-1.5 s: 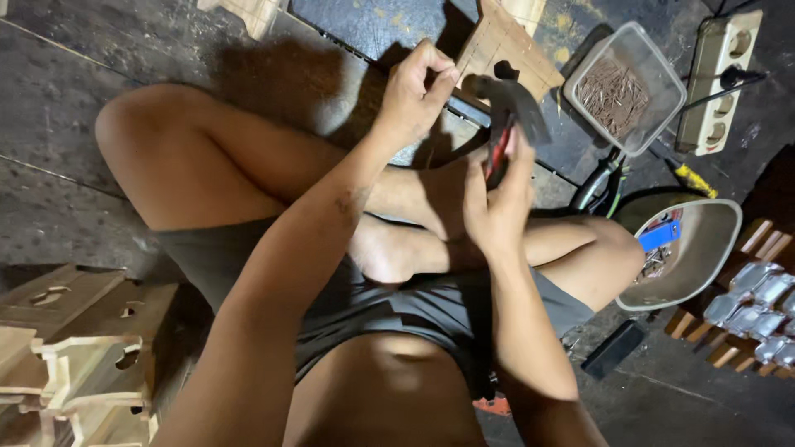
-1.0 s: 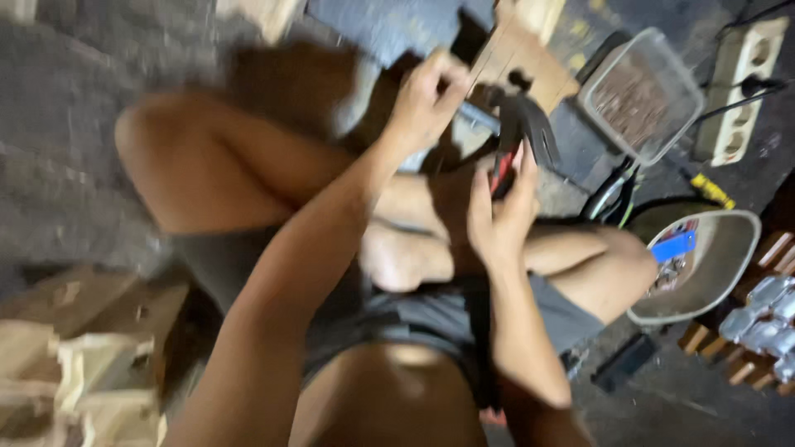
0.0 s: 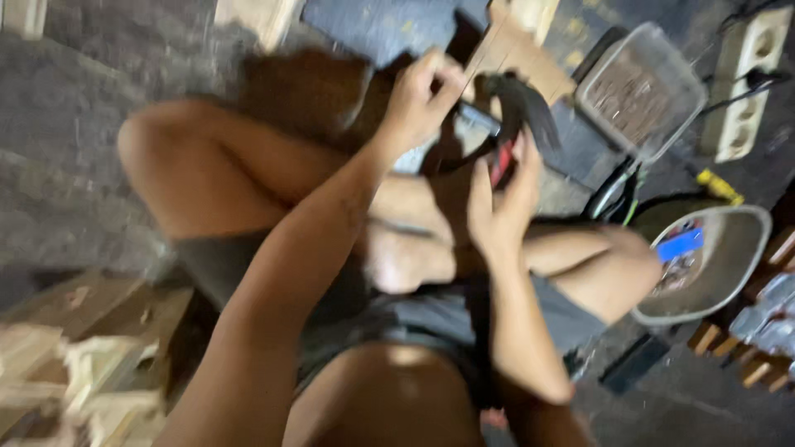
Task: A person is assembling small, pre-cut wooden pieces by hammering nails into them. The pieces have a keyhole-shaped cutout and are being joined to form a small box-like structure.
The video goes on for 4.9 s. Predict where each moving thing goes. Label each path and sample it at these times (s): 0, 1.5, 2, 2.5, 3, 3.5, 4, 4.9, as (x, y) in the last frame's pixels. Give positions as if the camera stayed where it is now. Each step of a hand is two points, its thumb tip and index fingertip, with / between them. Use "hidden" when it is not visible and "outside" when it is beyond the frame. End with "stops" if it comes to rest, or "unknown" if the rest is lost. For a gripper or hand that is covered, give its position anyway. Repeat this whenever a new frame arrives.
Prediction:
claw hammer with red and black handle: (509, 134) (516, 139) (595, 197) (583, 222) (583, 222) (583, 222) (583, 222) hidden
left hand: (460, 75)/(458, 88) (465, 78)/(463, 94) (487, 66)/(481, 32) (517, 69)/(505, 41) (513, 81)/(505, 37) (510, 78)/(498, 39) (509, 79)/(496, 45) (509, 81)/(495, 47)
right hand: (486, 161)/(522, 130) (491, 163)/(513, 146) (572, 216)/(608, 175) (608, 173)/(622, 165) (617, 103)/(619, 100) (653, 102)/(660, 108) (655, 118)/(661, 124) (518, 125)/(534, 90)

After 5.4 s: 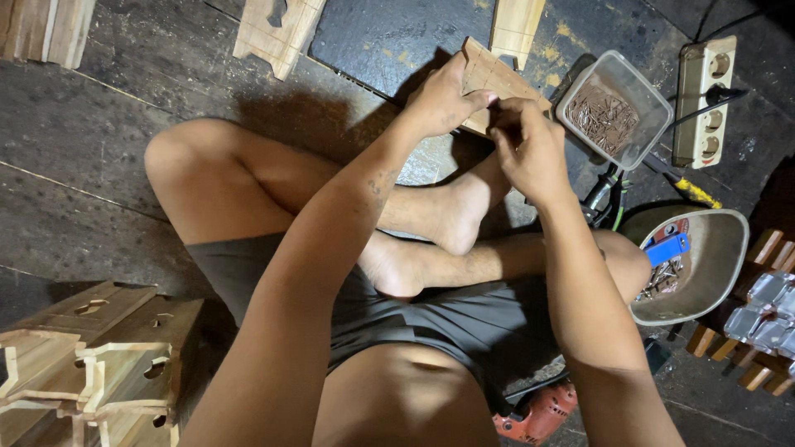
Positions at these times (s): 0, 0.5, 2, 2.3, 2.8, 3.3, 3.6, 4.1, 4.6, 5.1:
claw hammer with red and black handle: hidden hidden (531, 162) (560, 188) (533, 168) (536, 182) (518, 163) (517, 162) (519, 161) (519, 155)
left hand: (493, 95)/(480, 68) (494, 94)/(484, 69) (490, 87)/(481, 60) (488, 87)/(478, 60) (491, 87)/(472, 57) (493, 88)/(472, 54) (493, 89)/(477, 55) (492, 89)/(465, 68) (482, 102)/(459, 64) (490, 95)/(469, 61)
right hand: (496, 134)/(501, 108) (495, 131)/(500, 115) (509, 190)/(527, 171) (525, 203)/(545, 199) (508, 189)/(524, 176) (508, 198)/(508, 205) (493, 192)/(510, 162) (492, 193)/(526, 150) (495, 192)/(502, 184) (495, 184)/(509, 170)

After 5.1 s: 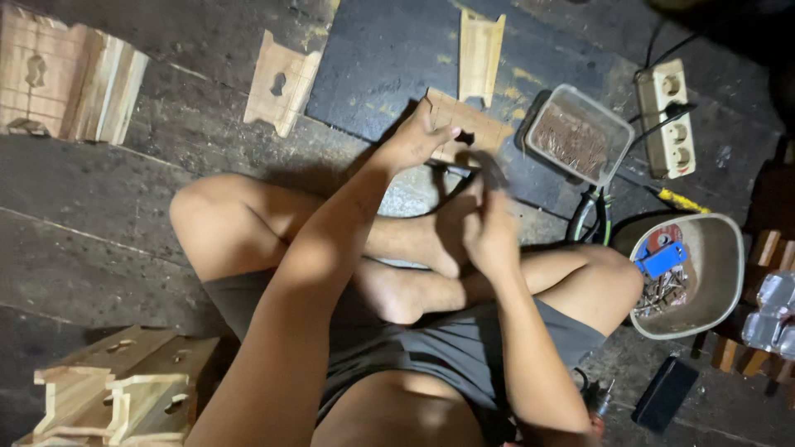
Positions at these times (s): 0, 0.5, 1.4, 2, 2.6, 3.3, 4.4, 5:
claw hammer with red and black handle: (484, 181) (516, 225) (499, 240) (490, 249) stops
wooden keyhole panel assembly: (467, 130) (460, 136) (547, 228) (580, 233) (468, 135) (451, 137) stops
narrow plain wooden side piece: (479, 57) (479, 57) (479, 57) (486, 61) (431, 159) (442, 165) (465, 171) hidden
left hand: (452, 134)/(433, 110) (448, 131)/(426, 112) (496, 283)/(508, 250) (458, 113)/(470, 46) (419, 160)/(424, 141) (420, 159)/(410, 150) (439, 169)/(448, 141) (440, 162)/(455, 142)
right hand: (470, 210)/(480, 196) (499, 242)/(524, 208) (548, 232)/(564, 212) (546, 263)/(612, 223) (473, 186)/(480, 106) (480, 175)/(492, 162) (481, 176)/(497, 170) (486, 175)/(502, 174)

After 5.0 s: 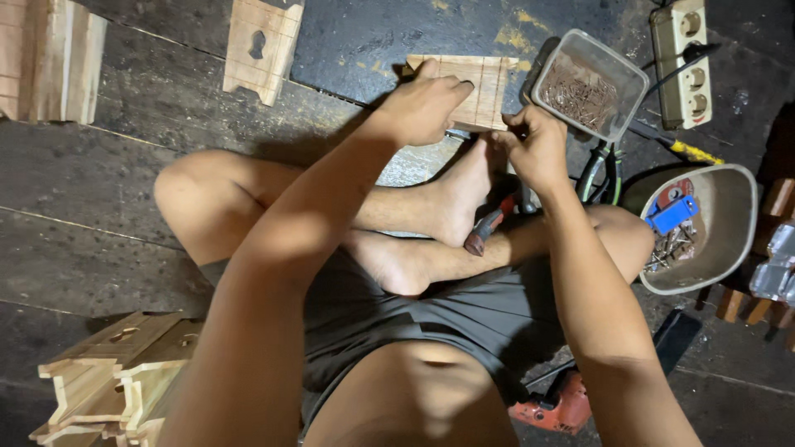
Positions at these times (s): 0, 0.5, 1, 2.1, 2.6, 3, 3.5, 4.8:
right hand: (495, 133)/(513, 132) (497, 138)/(515, 137) (492, 135)/(511, 135) (591, 100)/(587, 87) (504, 114)/(526, 94) (510, 107)/(529, 95) (494, 117)/(495, 90) (498, 128)/(536, 126)

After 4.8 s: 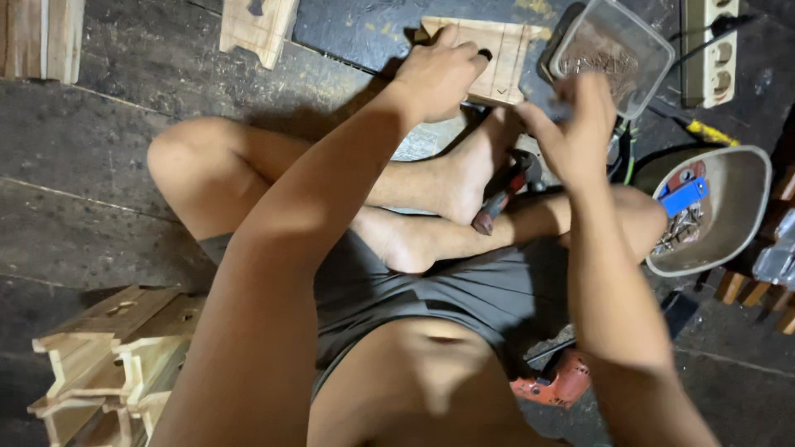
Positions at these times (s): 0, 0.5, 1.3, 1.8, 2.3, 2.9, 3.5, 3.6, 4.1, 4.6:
claw hammer with red and black handle: (509, 189) (561, 179) (540, 117) (585, 108) (551, 112) (560, 116) (520, 124) (539, 126) (585, 152) (553, 163)
wooden keyhole panel assembly: (484, 60) (481, 61) (483, 61) (482, 62) (483, 60) (482, 60) (480, 60) (479, 62) (473, 53) (509, 164)
left hand: (452, 84)/(471, 72) (448, 87)/(470, 74) (445, 87)/(473, 76) (444, 90)/(474, 78) (444, 91)/(472, 78) (446, 90)/(468, 90) (446, 94)/(468, 85) (447, 93)/(464, 84) (455, 91)/(471, 58) (466, 192)/(458, 200)
right hand: (517, 102)/(558, 101) (547, 188)/(573, 161) (532, 155)/(539, 103) (562, 139)/(595, 91) (538, 150)/(549, 100) (543, 151)/(560, 115) (517, 159)/(527, 123) (525, 164)/(534, 135) (570, 165)/(600, 125) (543, 200)/(562, 173)

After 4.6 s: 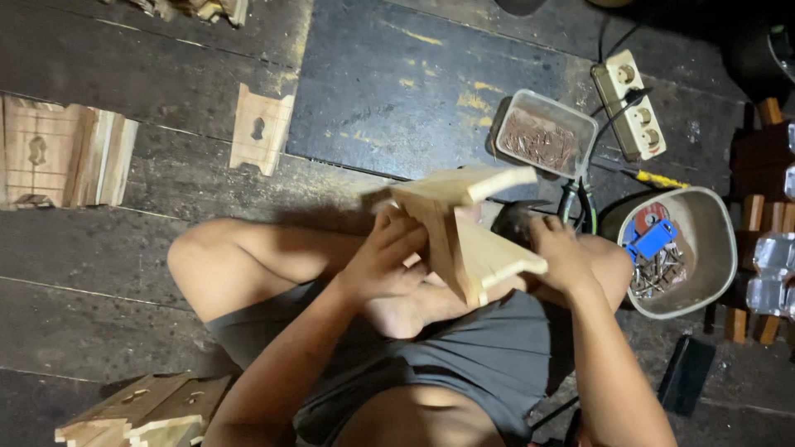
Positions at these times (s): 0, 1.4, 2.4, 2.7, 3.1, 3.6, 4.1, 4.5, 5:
claw hammer with red and black handle: (522, 226) (529, 235) (553, 275) (490, 246) stops
wooden keyhole panel assembly: (462, 230) (430, 203) (411, 204) (419, 209) (426, 212) (416, 211) (432, 203) (429, 210) (420, 203)
pliers with green and black handles: (576, 205) (576, 205) (576, 205) (585, 193) (576, 192) (625, 196) (541, 246) (514, 240) (500, 241)
left hand: (430, 256)/(424, 263) (390, 234)/(369, 183) (393, 240)/(366, 185) (426, 283)/(396, 238) (438, 266)/(429, 245) (436, 256)/(422, 248) (428, 240)/(439, 239) (438, 254)/(441, 252) (439, 239)/(437, 231)
right hand: (518, 259)/(532, 233) (511, 171)/(543, 159) (532, 249)/(542, 222) (541, 212)/(570, 205) (551, 225)/(585, 200) (618, 216)/(630, 222) (531, 299)/(557, 303) (507, 293)/(537, 291) (495, 303)/(511, 290)

